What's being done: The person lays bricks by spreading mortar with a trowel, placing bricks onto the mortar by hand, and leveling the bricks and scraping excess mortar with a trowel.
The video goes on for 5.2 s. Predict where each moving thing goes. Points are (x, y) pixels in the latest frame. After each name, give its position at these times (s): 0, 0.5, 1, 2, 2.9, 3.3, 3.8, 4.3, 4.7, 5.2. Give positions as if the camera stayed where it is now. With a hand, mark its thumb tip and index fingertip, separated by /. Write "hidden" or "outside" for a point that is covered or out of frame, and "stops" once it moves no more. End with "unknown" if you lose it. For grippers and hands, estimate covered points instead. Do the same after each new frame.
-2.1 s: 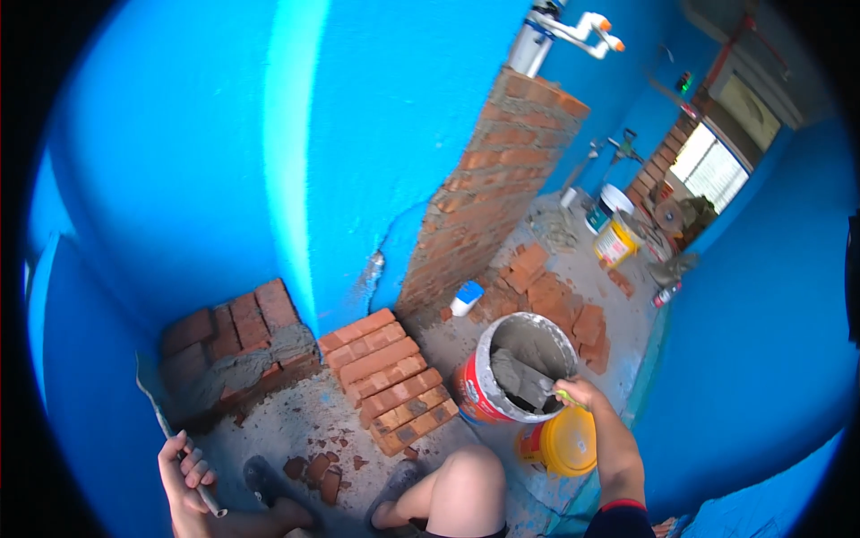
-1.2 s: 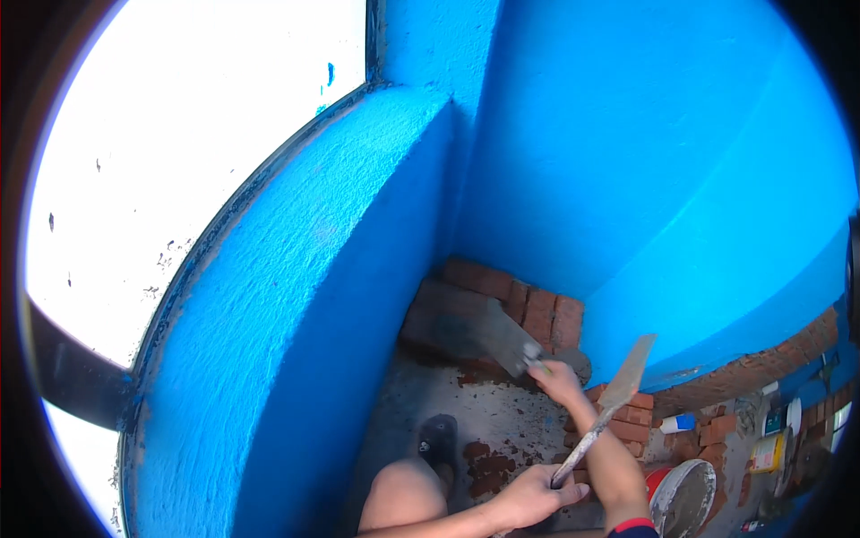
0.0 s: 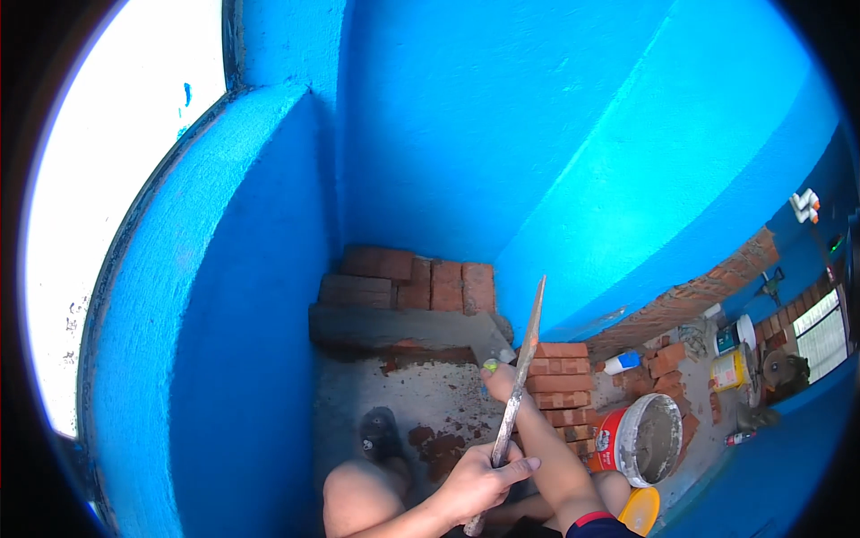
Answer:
green-handled trowel: (489, 344) (503, 353) (490, 309) (382, 331) (361, 340) (467, 342) (382, 374) (419, 354) (483, 385) (467, 378)
all-metal brick trowel: (520, 377) (541, 387) (525, 381) (524, 372) (513, 376) (521, 373) (538, 385) (532, 379) (564, 396) (540, 396)
left hand: (536, 460)/(518, 475) (553, 468)/(533, 483) (540, 470)/(517, 485) (533, 464)/(513, 481) (528, 467)/(509, 477) (532, 472)/(513, 480) (540, 480)/(518, 494) (547, 471)/(526, 482) (550, 495)/(529, 502) (531, 494)/(502, 505)
right hand: (479, 370)/(492, 373) (519, 352)/(507, 365) (495, 339)/(505, 331) (396, 355)/(398, 339) (359, 360)/(367, 369) (463, 376)/(467, 380) (408, 395)/(407, 379) (450, 382)/(453, 381) (445, 409)/(453, 402) (431, 378)/(433, 377)

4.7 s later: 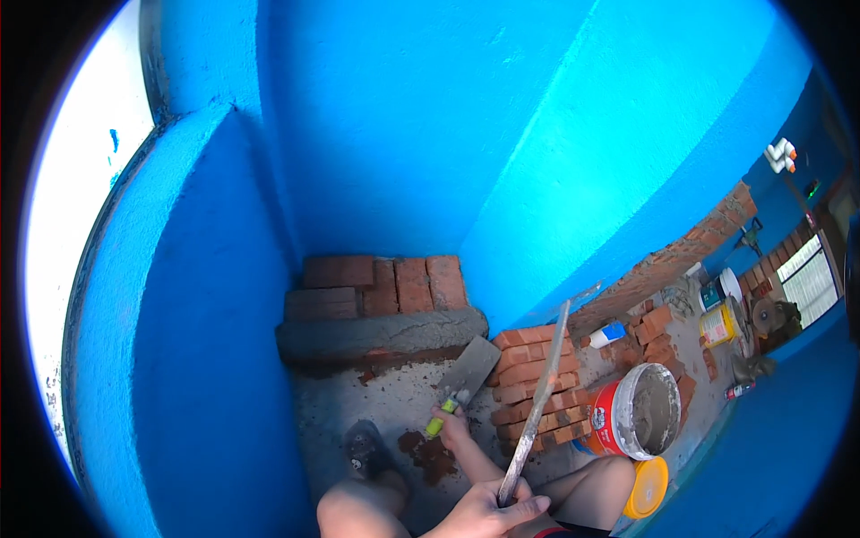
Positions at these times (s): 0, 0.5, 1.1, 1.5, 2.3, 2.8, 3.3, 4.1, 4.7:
green-handled trowel: (465, 381) (447, 375) (360, 363) (401, 349) (432, 362) (662, 380) (653, 461) stops
all-metal brick trowel: (543, 394) (515, 398) (493, 390) (502, 388) (522, 406) (435, 392) (529, 398) (693, 439) (679, 424)
left hand: (542, 500)/(521, 510) (520, 504)/(490, 519) (507, 496)/(476, 511) (517, 496)/(492, 514) (529, 494)/(505, 505) (474, 473)/(457, 483) (537, 455)/(523, 473) (529, 450)/(507, 406) (533, 455)/(520, 418)
right hand: (430, 410)/(437, 402) (412, 380)/(414, 378) (334, 404)/(343, 396) (426, 366)/(425, 353) (463, 395)/(464, 384) (651, 428)/(662, 418) (621, 461)/(622, 445) (663, 464)/(659, 477) (656, 462)/(655, 473)

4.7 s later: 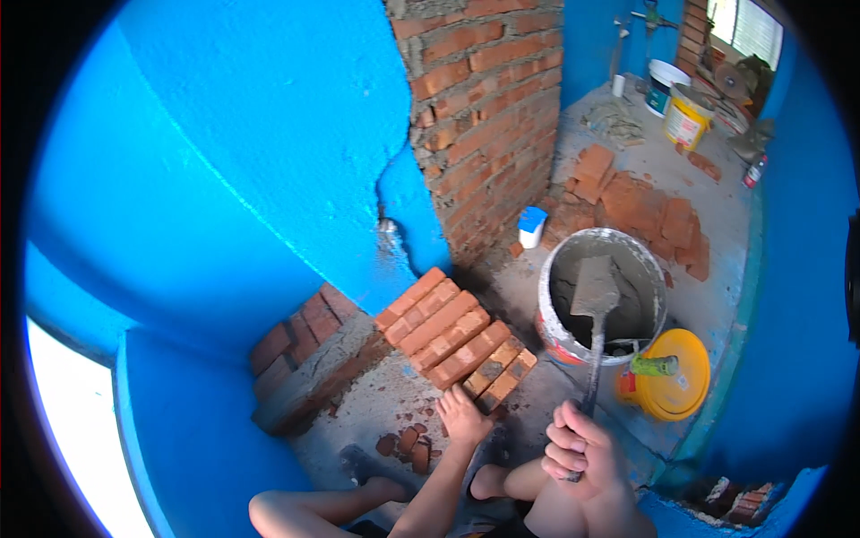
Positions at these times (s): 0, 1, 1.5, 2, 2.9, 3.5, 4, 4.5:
all-metal brick trowel: (598, 332) (557, 351) (467, 350) (460, 352) (450, 356) (432, 359) (432, 346) (427, 355)
yellow-orange brick: (507, 381) (398, 458) (297, 315) (318, 300) (321, 301) (330, 303) (324, 304) (322, 299)
light reddish-brown brick: (492, 367) (380, 441) (303, 320) (321, 308) (326, 332) (322, 340) (322, 340) (328, 337)
left hand: (499, 411)/(458, 382) (384, 472)/(354, 451) (293, 335)/(267, 319) (323, 314)/(319, 287) (323, 346)/(316, 313) (362, 290)/(349, 274) (355, 294)/(353, 280) (325, 352)/(314, 330)
right hand: (575, 407)/(573, 426) (537, 419)/(535, 441) (472, 426)/(465, 442) (479, 456)/(473, 467) (456, 446)/(455, 463) (449, 420)/(449, 436) (446, 407)/(446, 422) (442, 412)/(441, 428)

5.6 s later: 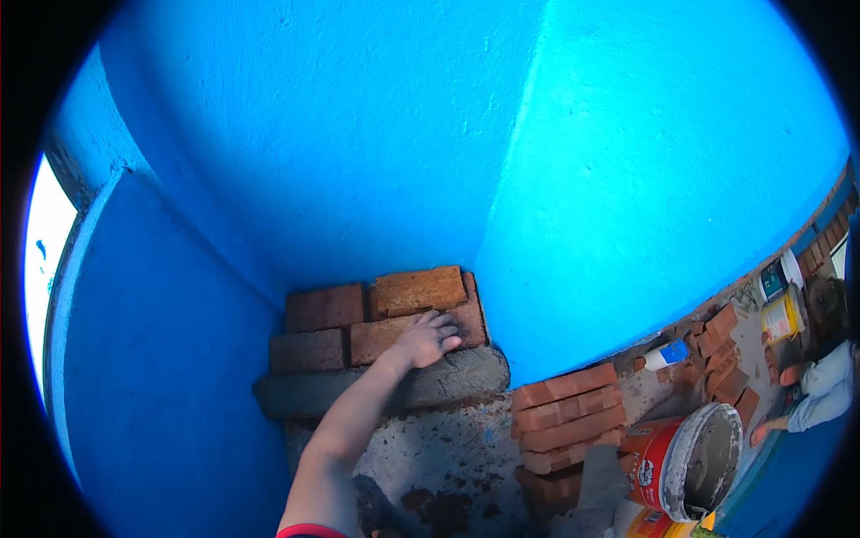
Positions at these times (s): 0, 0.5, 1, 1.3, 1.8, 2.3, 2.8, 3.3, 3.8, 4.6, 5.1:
all-metal brick trowel: (601, 503) (696, 508) outside outside outside outside outside outside outside (554, 403) (503, 423)
red brick: (571, 452) (571, 452) (571, 453) (502, 507) (407, 497) (444, 364) (464, 360) (461, 366) (458, 364) (465, 366) (463, 369)
left hand: (458, 339)/(453, 329) (516, 406)/(514, 405) (580, 468)/(583, 452) (514, 529)/(505, 508) (382, 508)/(420, 498) (451, 406)/(467, 356) (468, 392)/(485, 350) (403, 368)/(403, 343) (386, 384)/(383, 367) (431, 385)/(423, 347) (429, 384)/(416, 344)
right hand: outside outside outside outside outside outside outside outside outside (539, 526)/(520, 527) (508, 479)/(499, 495)

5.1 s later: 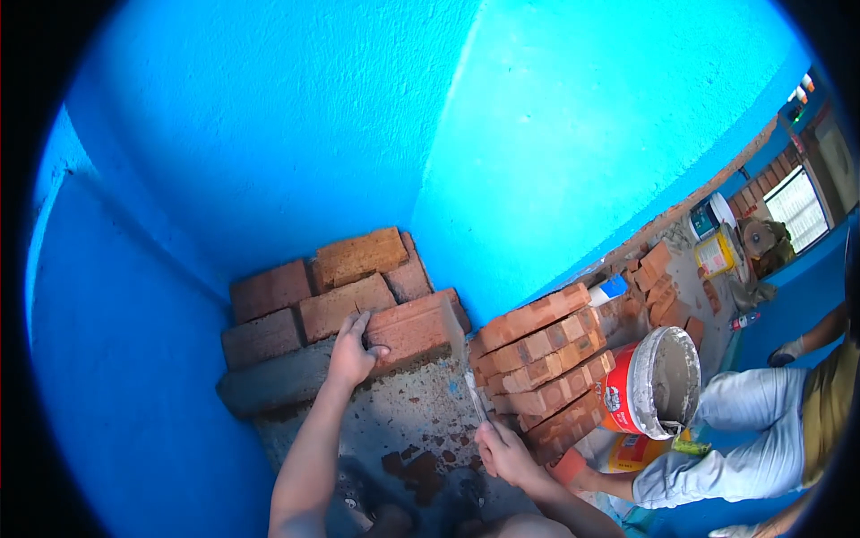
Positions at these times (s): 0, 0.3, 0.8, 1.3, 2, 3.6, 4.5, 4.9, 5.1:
all-metal brick trowel: (466, 373) (473, 374) (455, 378) (437, 384) (468, 397) (443, 407) (704, 437) stops
pale dusty pink brick: (556, 385) (556, 385) (556, 385) (556, 385) (556, 385) (556, 385) (566, 374) (565, 406) (557, 426)
left hand: (385, 350)/(364, 312) (382, 348)/(363, 312) (382, 347)/(364, 311) (384, 348)/(368, 311) (394, 460)/(383, 424) outside (568, 401)/(553, 356) (573, 427)/(558, 376) (559, 452)/(557, 396)
right hand: (485, 425)/(480, 443) (485, 426)/(484, 449) (476, 431)/(475, 451) (464, 436)/(468, 456) (467, 438)/(467, 457) (475, 471)/(475, 472) (659, 512)/(654, 522) (661, 504)/(660, 510) (662, 506)/(656, 516)

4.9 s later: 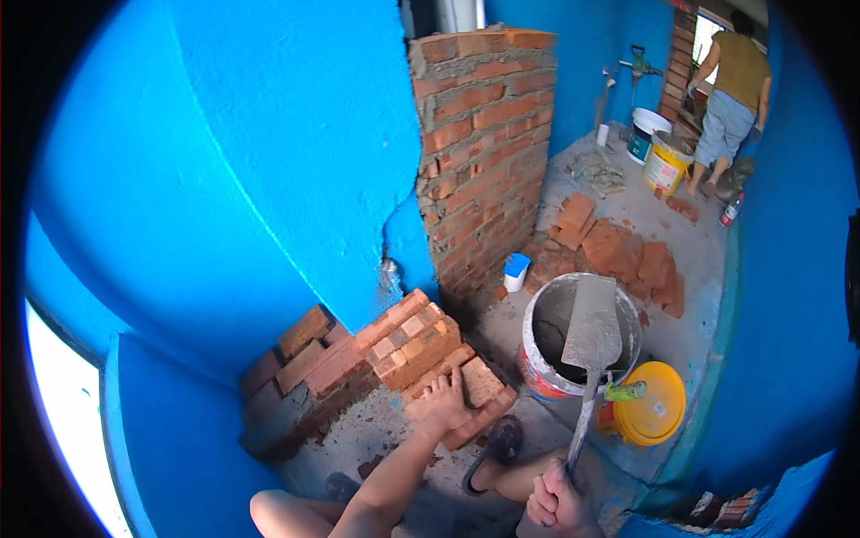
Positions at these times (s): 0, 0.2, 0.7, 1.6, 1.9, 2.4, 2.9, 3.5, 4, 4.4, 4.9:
all-metal brick trowel: (591, 377) (574, 382) (549, 383) (343, 409) (307, 404) (303, 400) (307, 403) (376, 449) (363, 405) (335, 413) (301, 439)
pale dusty pink brick: (465, 391) (454, 411) (281, 422) (288, 401) (290, 407) (288, 406) (289, 405) (283, 408) stops
left hand: (480, 409)/(450, 368) (465, 433)/(445, 385) (296, 444)/(280, 403) (294, 404)/(274, 382) (280, 420)/(270, 420) (278, 420)/(271, 417) (279, 421)/(269, 416) (283, 445)/(282, 446) (362, 478)/(363, 480) stops
right hand: (548, 473)/(551, 481) (542, 476)/(542, 488) (534, 481)/(535, 499) (361, 444)/(374, 450) (335, 432)/(342, 424) (324, 425)/(334, 418) (329, 427)/(339, 420) (393, 474)/(403, 479) (376, 401)/(393, 390) (348, 401)/(358, 388) (318, 429)/(328, 419)

